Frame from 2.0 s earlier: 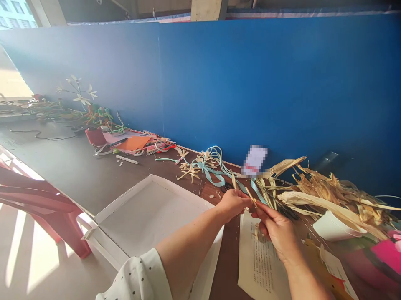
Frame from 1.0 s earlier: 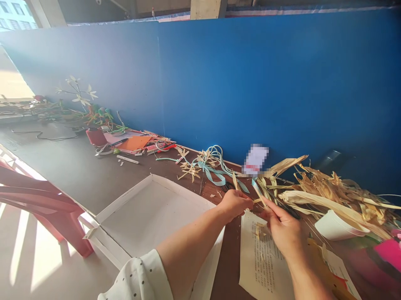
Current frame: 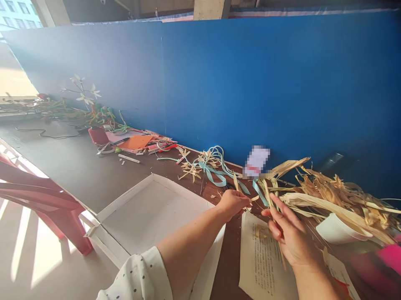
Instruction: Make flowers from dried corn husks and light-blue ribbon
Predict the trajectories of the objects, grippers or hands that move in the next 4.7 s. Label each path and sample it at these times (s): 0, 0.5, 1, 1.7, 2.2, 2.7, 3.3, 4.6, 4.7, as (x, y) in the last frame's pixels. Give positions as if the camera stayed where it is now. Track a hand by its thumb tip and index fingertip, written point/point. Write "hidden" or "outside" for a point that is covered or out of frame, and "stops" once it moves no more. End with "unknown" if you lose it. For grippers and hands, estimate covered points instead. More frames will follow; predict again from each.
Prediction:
thin wooden stick: (276, 227) (260, 205) (256, 205) (255, 206) (284, 224) (274, 236) (282, 210) hidden hidden
small corn husk strip: (254, 198) (255, 203) (253, 200) (252, 200) (254, 200) (265, 208) (264, 206) (262, 210) (261, 211)
left hand: (251, 202)/(250, 203) (253, 207)/(251, 206) (253, 203)/(251, 203) (252, 202)/(251, 203) (252, 203)/(250, 204) (259, 205)/(263, 205) (270, 207)/(263, 207) (259, 212)/(257, 213) (259, 212)/(258, 212)
right hand: (271, 206)/(271, 194) (262, 208)/(258, 200) (259, 208)/(257, 197) (258, 209)/(253, 199) (278, 205)/(279, 195) (271, 204)/(266, 210) (265, 204)/(263, 201) unknown

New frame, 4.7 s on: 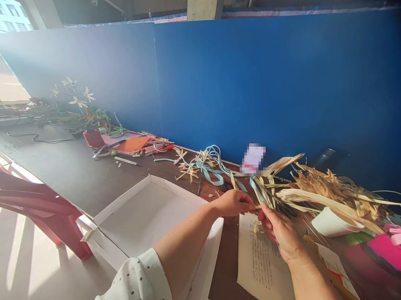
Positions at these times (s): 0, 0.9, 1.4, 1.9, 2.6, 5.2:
thin wooden stick: hidden (294, 211) (276, 187) (264, 193) (251, 196) (251, 196)
left hand: (255, 209)/(254, 210) (248, 215)/(250, 216) (247, 221)/(247, 221) (247, 221)/(248, 222) (247, 219)/(248, 220) (246, 212)/(247, 213)

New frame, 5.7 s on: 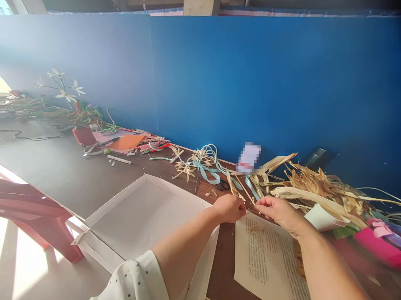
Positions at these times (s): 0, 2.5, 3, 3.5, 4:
left hand: (243, 213)/(244, 215) (245, 209)/(244, 212) (242, 206)/(243, 210) (232, 181)/(233, 185) (235, 210)/(232, 208)
right hand: (255, 205)/(257, 210) (265, 224)/(266, 227) (258, 216)/(260, 218) (266, 196)/(266, 195) (260, 201)/(259, 198)

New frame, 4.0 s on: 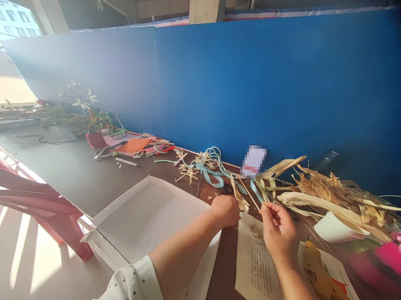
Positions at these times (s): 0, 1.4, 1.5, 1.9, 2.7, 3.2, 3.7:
white cardboard tray: (152, 231) (152, 231) (152, 231) (159, 241) (149, 271) (171, 245) (170, 247)
left hand: (238, 215)/(235, 213) (218, 173)/(218, 175) (219, 171)/(219, 174) (189, 186)/(193, 185) (178, 210)/(177, 211) (192, 196)/(190, 195) (190, 190)/(192, 189)
right hand: (264, 206)/(263, 204) (211, 247)/(201, 248) (212, 247)/(201, 249) (213, 246)/(212, 261) (213, 251)/(224, 275) (220, 229)/(227, 244) (220, 227)/(229, 242)

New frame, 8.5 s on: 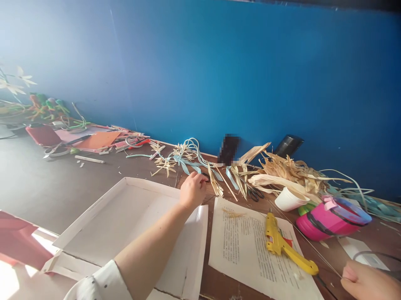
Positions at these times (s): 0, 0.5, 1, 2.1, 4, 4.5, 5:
white cardboard tray: (135, 237) (135, 237) (135, 237) (135, 237) (135, 237) (135, 237) (135, 252)
white marker pen: (90, 159) (90, 159) (90, 159) (90, 159) hidden (68, 166) (70, 167)
left hand: (202, 182)/(207, 181) (203, 186)/(207, 187) (198, 183)/(203, 181) (132, 158)/(134, 155) (83, 175)/(88, 174) (112, 170)/(117, 168) (141, 189)/(139, 190)

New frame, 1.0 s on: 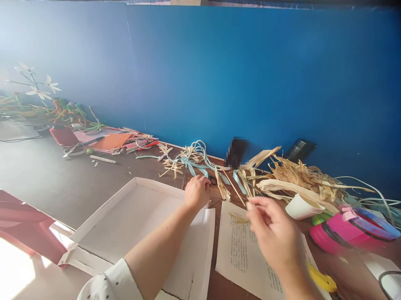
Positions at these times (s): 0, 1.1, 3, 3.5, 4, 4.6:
white cardboard tray: (145, 238) (145, 238) (145, 238) (145, 238) (145, 252) (146, 262)
white marker pen: (103, 159) (103, 159) hidden (85, 165) stops
left hand: (205, 185)/(210, 184) (142, 159)/(143, 157) (97, 174)/(101, 173) (123, 170)/(127, 168) (149, 189)/(147, 190) (143, 198)/(141, 199)
right hand: (249, 207)/(250, 203) (197, 219)/(194, 222) (196, 219)/(194, 221) (196, 219)/(194, 223) (194, 220)/(193, 225) (189, 226)/(189, 234)

